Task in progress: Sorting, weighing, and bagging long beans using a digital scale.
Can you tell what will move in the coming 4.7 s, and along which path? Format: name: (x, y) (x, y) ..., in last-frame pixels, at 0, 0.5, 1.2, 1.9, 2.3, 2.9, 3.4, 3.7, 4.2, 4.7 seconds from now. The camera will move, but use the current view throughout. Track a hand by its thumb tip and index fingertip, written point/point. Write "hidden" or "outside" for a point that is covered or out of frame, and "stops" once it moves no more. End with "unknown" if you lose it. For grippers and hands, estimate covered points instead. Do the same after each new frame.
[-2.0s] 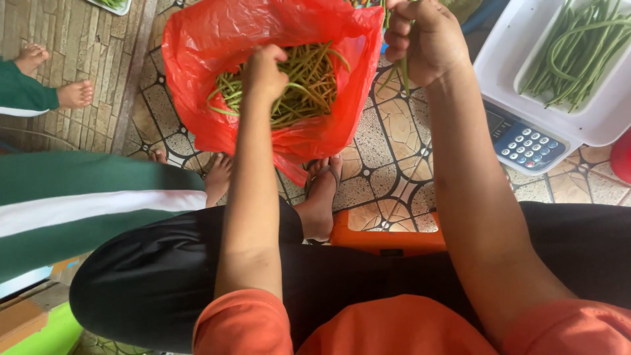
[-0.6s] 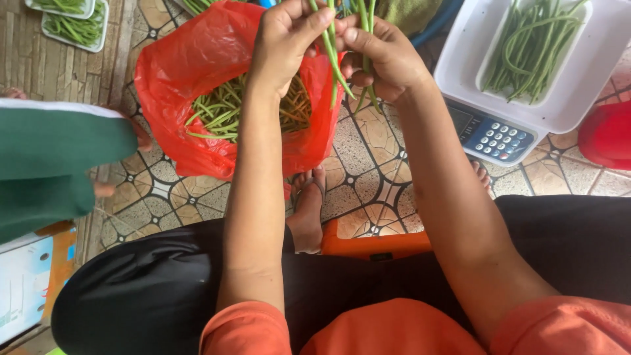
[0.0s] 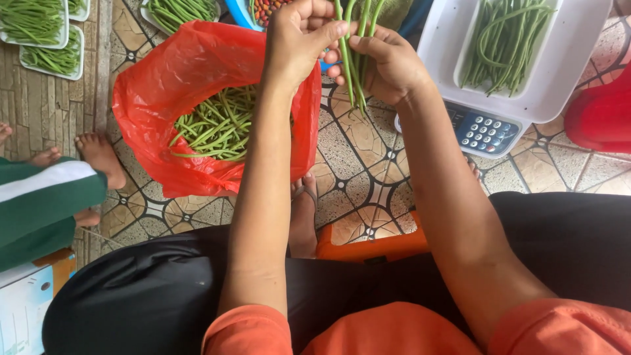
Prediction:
bunch of long beans: (363, 44) (330, 60) (313, 66) (296, 72) (312, 64) (311, 68) (315, 67) (294, 69) (347, 62) (310, 79)
curled long beans: hidden hidden hidden hidden hidden (225, 117) (214, 111) (241, 102) (252, 101) hidden
left hand: (349, 22)/(344, 20) (264, 115)/(254, 107) (282, 111)/(270, 123) (262, 89)/(271, 81) (259, 123)/(263, 113) (227, 122)/(227, 125) (220, 114)/(214, 127) (241, 101)/(239, 116) (245, 104)/(255, 94) (218, 122)/(220, 117)
right hand: (350, 41)/(335, 36) (321, 56)/(310, 45) (302, 66)/(296, 57) (286, 79)/(270, 67) (302, 54)/(293, 47) (304, 49)/(297, 44) (304, 44)/(300, 43) (273, 68)/(267, 70) (323, 34)/(316, 45) (285, 60)/(282, 63)

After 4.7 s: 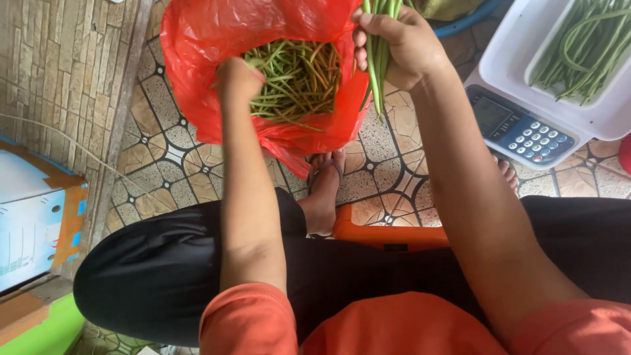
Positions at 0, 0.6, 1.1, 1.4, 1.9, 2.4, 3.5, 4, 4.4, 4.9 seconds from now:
bunch of long beans: (379, 47) (368, 49) (381, 43) (370, 61) (381, 51) (385, 49) (440, 31) (464, 19) (505, 16) (560, 7)
curled long beans: hidden hidden (293, 65) (329, 22) hidden hidden hidden hidden hidden hidden
left hand: (257, 79)/(260, 75) (268, 107)/(261, 98) (289, 64)/(278, 66) (317, 12)/(318, 19) (295, 88)/(293, 89) (265, 90)/(268, 93) (420, 4)/outside outside outside outside
right hand: (358, 21)/(353, 24) (352, 23)/(347, 25) (364, 23)/(354, 29) (346, 40)/(344, 41) (361, 21)/(356, 23) (367, 16)/(362, 20) outside outside outside outside

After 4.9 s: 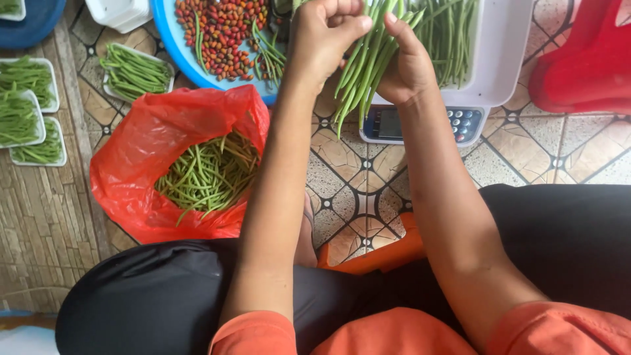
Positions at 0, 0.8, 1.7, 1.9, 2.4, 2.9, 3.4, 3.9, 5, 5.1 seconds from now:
bunch of long beans: (372, 54) (431, 42) (521, 41) (511, 42) (462, 35) (467, 35) (478, 38) (501, 39) (483, 46) (482, 49)
left hand: (368, 22)/(368, 13) (321, 63)/(364, 55) (348, 26)/(350, 19) (362, 29)/(364, 21) (444, 15)/(442, 12) (437, 18)/(433, 21) outside/(473, 4) (401, 23)/(399, 16) (417, 53)/(416, 59) (419, 55)/(414, 61)
right hand: (385, 17)/(358, 13) (438, 2)/outside (520, 16)/(522, 8) (509, 23)/(508, 12) (446, 31)/(447, 23) (454, 36)/(463, 23) (471, 4)/outside (494, 27)/(492, 23) (470, 38)/(474, 28) (470, 40)/(472, 30)

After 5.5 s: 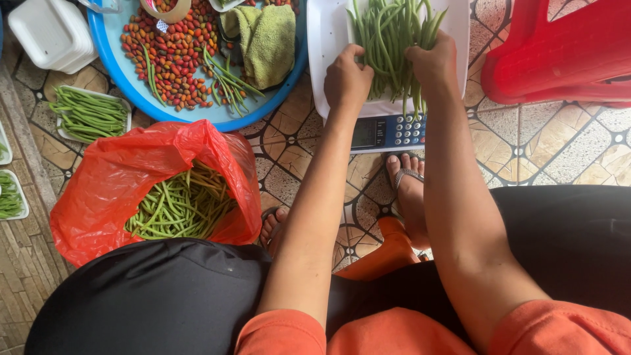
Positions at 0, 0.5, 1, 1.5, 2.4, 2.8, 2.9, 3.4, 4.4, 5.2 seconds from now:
bunch of long beans: (420, 57) (423, 53) (424, 57) (413, 53) (410, 47) (434, 52) (433, 55) (409, 53) (372, 41) (353, 44)
curved long bean: hidden hidden hidden hidden hidden hidden hidden hidden (445, 32) (426, 19)
left hand: (363, 69)/(364, 54) (390, 41)/(391, 44) (356, 33)/(357, 27) (384, 51)/(385, 44) (386, 60)/(385, 55) (374, 38)/(375, 39) (366, 24)/(372, 24) (410, 35)/(413, 36) (389, 31)/(383, 25) (362, 46)/(356, 59)
right hand: (408, 51)/(408, 37) (405, 39)/(411, 34) (417, 41)/(414, 35) (405, 38)/(410, 27) (406, 48)/(408, 51) (424, 26)/(425, 14) (432, 10)/(430, 6) (410, 8)/(421, 6) (435, 31)/(431, 12) (417, 39)/(420, 40)

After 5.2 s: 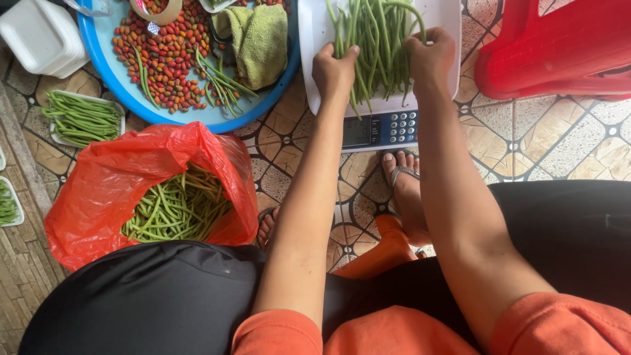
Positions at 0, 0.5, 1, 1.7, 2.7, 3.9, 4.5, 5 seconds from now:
bunch of long beans: (345, 44) (349, 38) (350, 38) (346, 34) (335, 36) (327, 41) (346, 28) (296, 28)
curved long bean: (418, 18) (413, 19) (416, 9) (430, 6) (426, 1) (433, 30) (395, 46) (392, 55)
left hand: (354, 46)/(348, 60) (360, 43)/(346, 40) (362, 44)/(355, 42) (360, 37)/(356, 47) (353, 37)/(346, 46) (339, 34)/(336, 32) (356, 37)/(354, 30) (311, 29)/(310, 26)
right hand: (409, 38)/(412, 39) (409, 41)/(405, 33) (404, 29)/(407, 24) (427, 24)/(421, 24) (424, 6)/(412, 7) (429, 2)/(426, 4) (403, 25)/(402, 26) (416, 29)/(413, 24)

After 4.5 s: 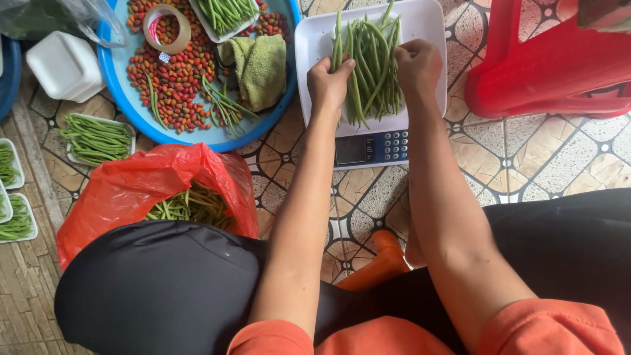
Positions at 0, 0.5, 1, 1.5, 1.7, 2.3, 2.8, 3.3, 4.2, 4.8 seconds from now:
bunch of long beans: (341, 54) (294, 55) (339, 50) (342, 49) (337, 44) (350, 46) (332, 56) (338, 56) stops
long green bean: hidden hidden hidden hidden hidden (397, 46) (420, 88) (412, 76) (401, 69) hidden
left hand: (351, 62)/(349, 55) (308, 56)/(307, 53) (350, 58)/(349, 59) (353, 56)/(351, 57) (347, 47)/(342, 60) (370, 29)/(367, 31) (349, 61)/(343, 57) (352, 71)/(345, 55) stops
right hand: (394, 50)/(393, 51) (407, 54)/(404, 49) (397, 65)/(393, 60) (394, 65)/(391, 56) (408, 54)/(407, 45) (401, 46)/(396, 49) (422, 108)/(421, 105) (412, 86)/(413, 73) (402, 76)/(400, 81) (399, 63)/(404, 69)

